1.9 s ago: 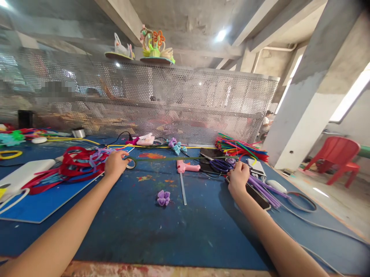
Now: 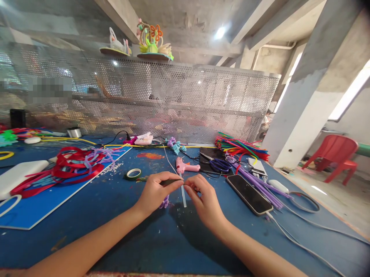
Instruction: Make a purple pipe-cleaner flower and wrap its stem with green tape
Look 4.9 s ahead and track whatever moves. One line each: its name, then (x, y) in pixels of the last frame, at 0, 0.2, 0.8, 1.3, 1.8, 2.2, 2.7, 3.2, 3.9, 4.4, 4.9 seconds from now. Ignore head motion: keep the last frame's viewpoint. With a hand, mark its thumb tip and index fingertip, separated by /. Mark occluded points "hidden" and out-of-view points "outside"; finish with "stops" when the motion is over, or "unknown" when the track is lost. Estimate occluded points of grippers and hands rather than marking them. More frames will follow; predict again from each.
thin wire flower stem: (180, 178) (183, 180) (184, 183) (182, 185) (184, 199) (182, 185) (182, 183) (187, 197) (182, 184) (183, 180) (184, 179)
left hand: (182, 183)/(183, 182) (183, 181)/(183, 182) (183, 183)/(182, 186) (184, 185)/(185, 190) (184, 198)/(190, 199) (184, 185)/(178, 195) (183, 181)/(183, 188) (184, 187)/(191, 190) (184, 184)/(184, 186) (184, 183)/(183, 183) (185, 185)/(184, 188)
right hand: (187, 186)/(185, 190) (189, 185)/(185, 190) (186, 189)/(189, 188) (186, 188)/(183, 191) (189, 197)/(191, 205) (185, 188)/(187, 192) (185, 184)/(185, 191) (185, 191)/(186, 198) (182, 189)/(185, 191) (192, 183)/(190, 179) (192, 182)/(190, 186)

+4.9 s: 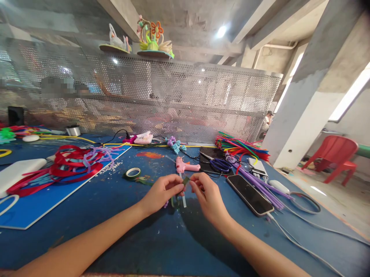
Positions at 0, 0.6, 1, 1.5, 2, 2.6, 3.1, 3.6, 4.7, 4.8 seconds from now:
thin wire flower stem: (184, 178) (183, 181) (181, 183) (182, 181) (182, 182) (183, 185) (184, 187) (182, 188) (184, 192) (183, 192)
right hand: (192, 182)/(191, 186) (189, 184)/(189, 188) (186, 190)/(187, 193) (188, 187)/(184, 191) (187, 189)/(188, 192) (187, 188)/(185, 194) (183, 192)/(183, 197) (184, 191)/(188, 196) (182, 193)/(183, 201) (181, 194)/(183, 202)

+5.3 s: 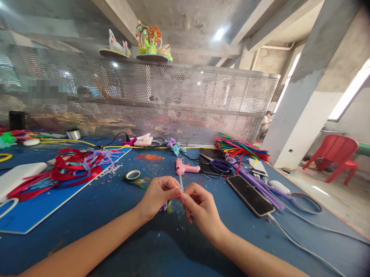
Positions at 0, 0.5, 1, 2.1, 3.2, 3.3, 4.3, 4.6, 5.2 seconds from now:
thin wire flower stem: (182, 192) (184, 189) (185, 188) (185, 185) (186, 176) (187, 176) (194, 171) (197, 170) (196, 168)
left hand: (183, 189)/(175, 195) (184, 187)/(181, 189) (182, 184)/(182, 188) (183, 185)/(185, 183) (179, 178)/(179, 176) (179, 177)/(178, 175) (168, 170)/(173, 169) (169, 170)/(173, 174) (168, 167)/(166, 172)
right hand: (182, 193)/(186, 202) (186, 187)/(188, 197) (186, 186)/(187, 197) (185, 186)/(192, 191) (189, 182)/(197, 184) (191, 181)/(197, 186) (198, 173)/(199, 177) (198, 175)/(203, 178) (199, 173)/(196, 178)

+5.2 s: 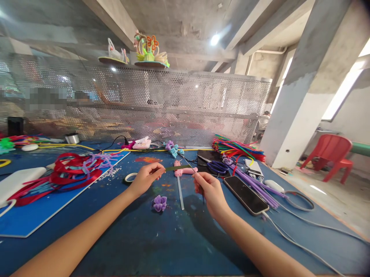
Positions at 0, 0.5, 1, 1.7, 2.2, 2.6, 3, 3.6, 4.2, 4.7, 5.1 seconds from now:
thin wire flower stem: (193, 169) (193, 169) (192, 170) (190, 173) (189, 174) (188, 173) (187, 176) (179, 183) (179, 182) (177, 187) (179, 184)
left hand: (165, 169)/(164, 174) (164, 167)/(163, 172) (162, 166)/(161, 171) (162, 165)/(161, 171) (162, 165)/(161, 170) (164, 166)/(162, 172) (165, 168)/(165, 172) (176, 177)/(176, 177) (176, 182)/(175, 181) (176, 179)/(173, 185) (176, 179)/(174, 184)
right hand: (195, 174)/(193, 179) (194, 174)/(196, 179) (193, 175)/(196, 178) (191, 176)/(195, 180) (193, 175)/(190, 178) (191, 177)/(195, 181) (190, 178)/(189, 185) (182, 187)/(184, 192) (185, 185)/(186, 188) (185, 191)/(182, 188) (187, 188)/(187, 194)

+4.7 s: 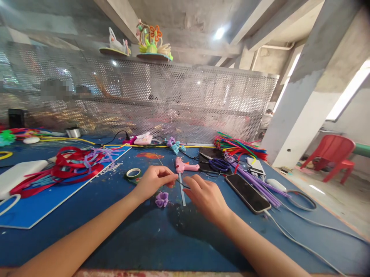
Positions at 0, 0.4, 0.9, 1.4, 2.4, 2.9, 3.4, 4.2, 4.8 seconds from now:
thin wire flower stem: (180, 183) (182, 180) (183, 182) (183, 190) (183, 183) (183, 185) (182, 185) (183, 180) (183, 176)
left hand: (179, 175)/(175, 181) (179, 175)/(176, 180) (183, 178)/(178, 187) (180, 188)/(180, 190) (183, 180)/(180, 188) (182, 184)/(182, 185) (181, 181)/(180, 186) (179, 176)/(179, 178) (176, 173)/(175, 172)
right hand: (187, 187)/(185, 185) (189, 184)/(190, 190) (191, 184)/(189, 184) (182, 188)/(184, 196) (186, 187)/(184, 184) (185, 186)/(183, 190) (180, 194)/(186, 190) (183, 188)/(189, 186) (190, 181)/(189, 185)

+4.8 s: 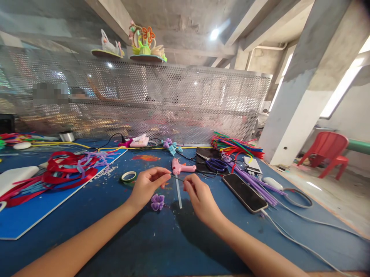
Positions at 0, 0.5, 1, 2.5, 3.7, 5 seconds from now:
right hand: (185, 183)/(184, 188) (183, 186)/(182, 191) (183, 186)/(185, 191) (186, 184)/(188, 188) (188, 186)/(188, 188) (194, 182)/(188, 178)

